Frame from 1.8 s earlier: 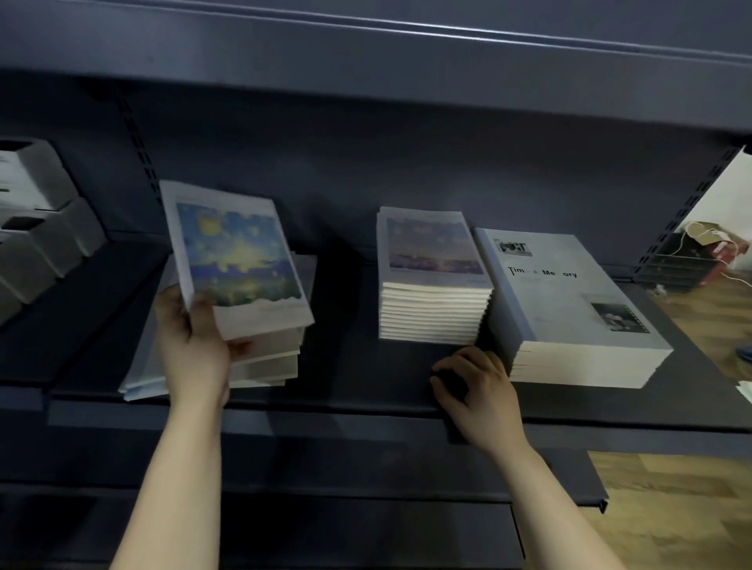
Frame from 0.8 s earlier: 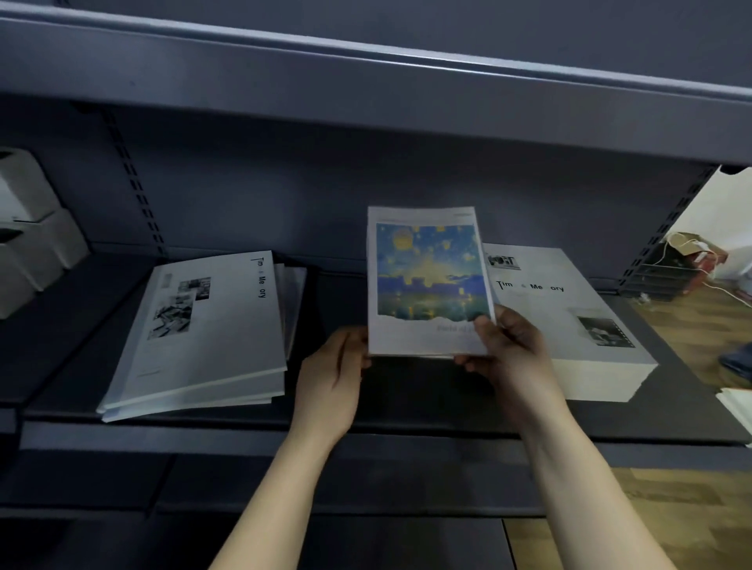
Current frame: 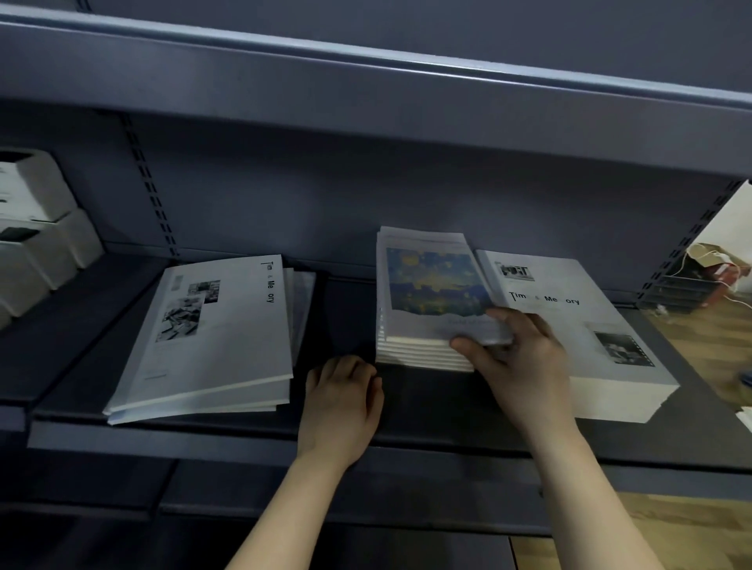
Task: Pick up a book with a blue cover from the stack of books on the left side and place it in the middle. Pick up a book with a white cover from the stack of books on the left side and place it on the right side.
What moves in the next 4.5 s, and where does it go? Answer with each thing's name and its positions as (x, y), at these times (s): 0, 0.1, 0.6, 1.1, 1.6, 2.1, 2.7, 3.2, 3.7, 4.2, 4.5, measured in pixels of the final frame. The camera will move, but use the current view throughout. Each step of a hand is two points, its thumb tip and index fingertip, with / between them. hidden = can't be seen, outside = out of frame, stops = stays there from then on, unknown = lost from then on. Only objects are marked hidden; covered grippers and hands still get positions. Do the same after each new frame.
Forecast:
blue notebook with lantern picture: (437, 286) (437, 285) (431, 267) stops
white notebook with photo collage: (214, 326) (214, 326) (214, 326) (214, 326) (214, 326) (214, 326) (224, 320) (219, 295) (339, 254) (547, 287) (618, 295)
left hand: (374, 381)/(372, 385) (373, 382)/(371, 385) (372, 382)/(370, 383) (374, 382)/(371, 382) (374, 383)/(371, 381) (365, 383)/(366, 374) (214, 350)/(145, 343) (145, 321)/(143, 308) (252, 297)/(250, 277) (478, 315)/(476, 295) (540, 336)/(541, 339)
right hand: (455, 343)/(485, 310) (453, 347)/(483, 311) (441, 315)/(469, 293) (439, 311)/(466, 285) (436, 321)/(465, 283) (453, 330)/(474, 296) (425, 399)/(426, 387) (425, 404)/(425, 394) (451, 385)/(446, 375) (617, 342)/(619, 315) (686, 347)/(687, 323)

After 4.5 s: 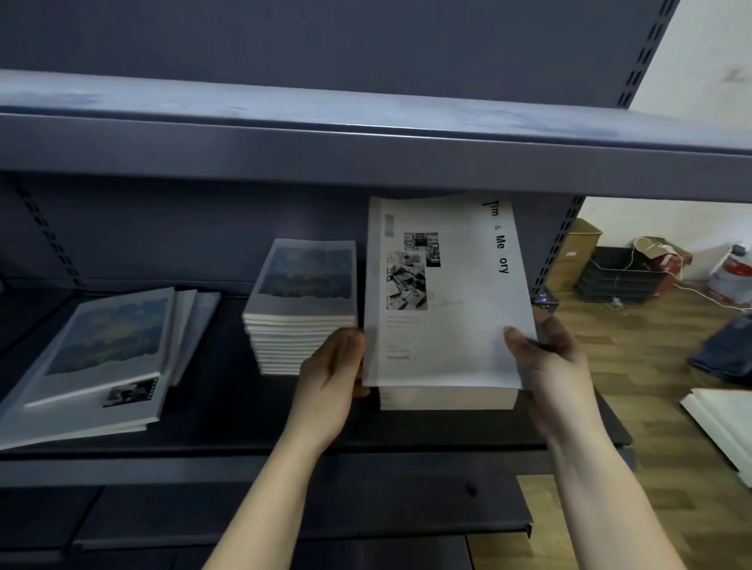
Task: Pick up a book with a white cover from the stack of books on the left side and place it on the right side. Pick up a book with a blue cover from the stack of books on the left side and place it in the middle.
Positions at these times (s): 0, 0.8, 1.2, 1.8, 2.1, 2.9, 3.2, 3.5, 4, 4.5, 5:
white notebook with photo collage: (445, 291) (445, 324) (443, 319) (436, 307) stops
blue notebook with lantern picture: (108, 340) (108, 340) (108, 340) (108, 340) (108, 340) (108, 340) (108, 340) (108, 340) (112, 337) (119, 317) (244, 304)
left hand: (360, 335)/(375, 338) (365, 392)/(361, 387) (364, 393)/(360, 391) (364, 391)/(359, 390) (365, 392)/(360, 391) (278, 382)/(281, 381) (162, 379)/(165, 372) (82, 387)/(69, 378) (102, 366)/(46, 374) (54, 372)/(44, 355) (183, 356)/(176, 338)
right hand: (507, 335)/(507, 312) (485, 356)/(500, 336) (475, 393)/(496, 336) (462, 372)/(487, 323) (464, 372)/(488, 324) (423, 359)/(419, 345) (320, 377)/(315, 369) (292, 396)/(289, 390) (295, 409)/(293, 400) (282, 413)/(287, 403) (283, 351)/(275, 345)

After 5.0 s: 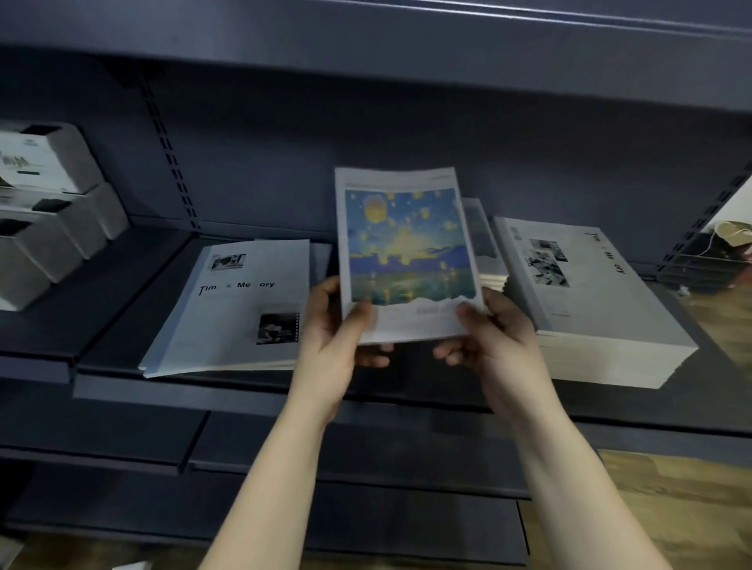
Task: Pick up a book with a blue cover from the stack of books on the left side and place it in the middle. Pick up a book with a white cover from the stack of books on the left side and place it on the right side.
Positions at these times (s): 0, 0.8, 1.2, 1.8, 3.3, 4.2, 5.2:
blue notebook with lantern picture: (409, 254) (448, 257) (446, 242) (445, 227) stops
white notebook with two small photos: (241, 302) (241, 302) (241, 302) (241, 302) (251, 303) (326, 220) (627, 253)
left hand: (361, 301)/(357, 282) (371, 347)/(372, 347) (370, 349)/(372, 348) (371, 350)/(373, 345) (231, 332)/(177, 336) (257, 272)/(242, 251) (517, 339)/(500, 346)
right hand: (462, 305)/(453, 298) (458, 318)/(487, 279) (460, 293)/(479, 266) (455, 270)/(476, 247) (432, 366)/(431, 356) (458, 311)/(434, 310) (699, 300)/(695, 283)

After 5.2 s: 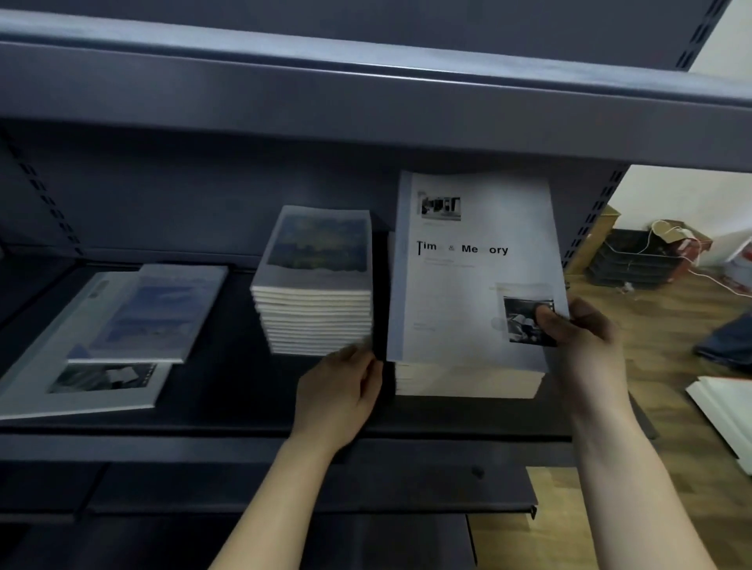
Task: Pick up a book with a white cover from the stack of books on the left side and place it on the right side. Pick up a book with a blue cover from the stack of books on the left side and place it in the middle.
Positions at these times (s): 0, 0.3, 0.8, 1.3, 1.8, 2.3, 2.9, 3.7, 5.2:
white notebook with two small photos: (478, 269) (469, 300) (463, 307) (464, 297) (460, 289) stops
blue "Want to do" notebook: (155, 310) (155, 310) (155, 310) (155, 310) (155, 310) (155, 310) (155, 310) (144, 312) (292, 260)
left hand: (378, 361)/(375, 366) (376, 370)/(372, 368) (373, 372)/(368, 368) (374, 372)/(370, 363) (372, 374)/(368, 365) (372, 375)/(368, 367) (344, 382)/(344, 384) (124, 344)/(90, 339) (215, 297)/(240, 303)
right hand: (538, 314)/(528, 299) (537, 324)/(526, 314) (519, 339)/(533, 321) (484, 365)/(509, 323) (485, 360)/(506, 312) (486, 354)/(507, 311) (477, 345)/(476, 326) (314, 388)/(311, 376) (356, 297)/(355, 290)

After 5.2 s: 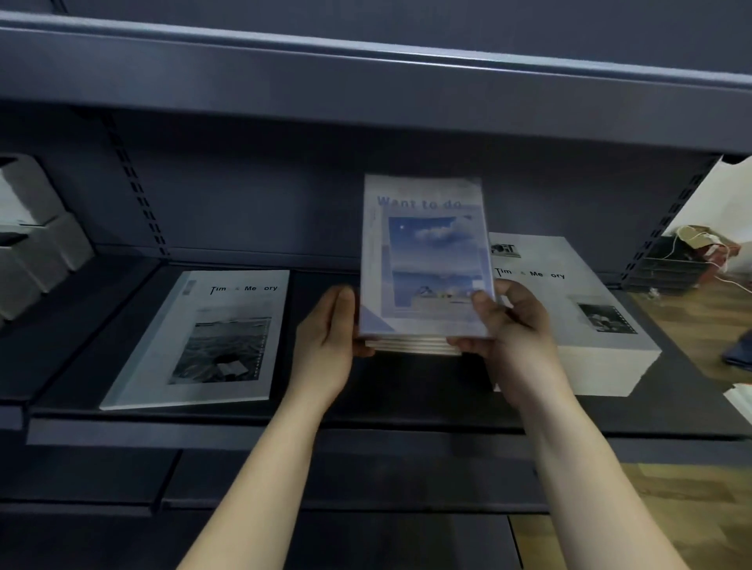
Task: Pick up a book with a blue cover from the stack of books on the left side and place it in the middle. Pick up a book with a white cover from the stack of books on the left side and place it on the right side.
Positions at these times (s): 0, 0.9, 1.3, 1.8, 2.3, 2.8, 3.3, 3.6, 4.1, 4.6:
blue "Want to do" notebook: (425, 257) (423, 258) (416, 242) stops
white notebook with beach photo: (216, 333) (216, 333) (216, 333) (216, 333) (216, 333) (216, 333) (213, 332) (198, 326) (265, 266) (492, 264)
left hand: (347, 292)/(367, 298) (351, 355)/(351, 346) (354, 353)/(351, 344) (355, 353)/(351, 342) (280, 364)/(279, 355) (176, 367)/(136, 366) (171, 359)/(136, 347) (140, 360)/(133, 342) (192, 322)/(181, 306) (418, 314)/(407, 288)
right hand: (479, 293)/(478, 287) (430, 303)/(455, 273) (423, 284)/(445, 257) (422, 286)/(441, 259) (431, 340)/(428, 325) (388, 387)/(384, 381) (388, 386)/(385, 381) (388, 384)/(384, 380) (410, 345)/(390, 348) (550, 319)/(557, 301)

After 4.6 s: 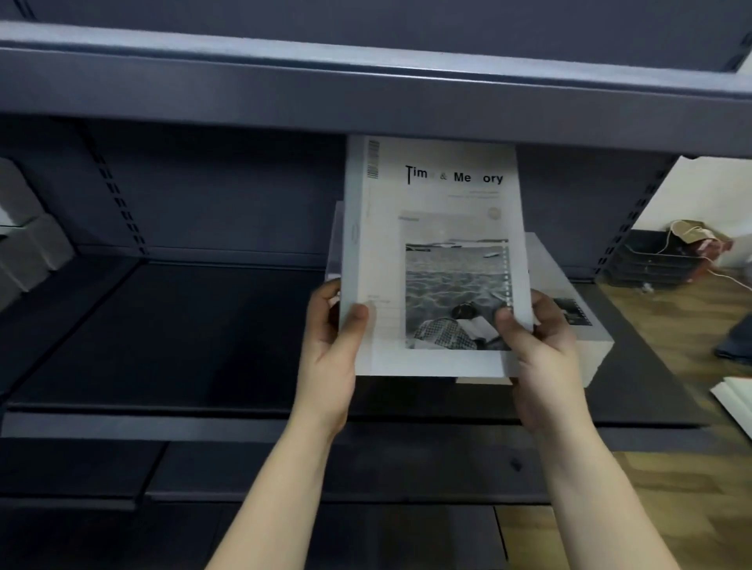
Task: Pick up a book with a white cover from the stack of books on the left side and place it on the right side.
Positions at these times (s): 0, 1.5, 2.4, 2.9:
white notebook with beach photo: (436, 259) (546, 304) (516, 278) (517, 277)
left hand: (363, 307)/(356, 283) (431, 378)/(435, 372) stops
right hand: (496, 311)/(501, 294) (579, 386)/(586, 329) (551, 348)/(554, 305) (552, 342)/(557, 301)

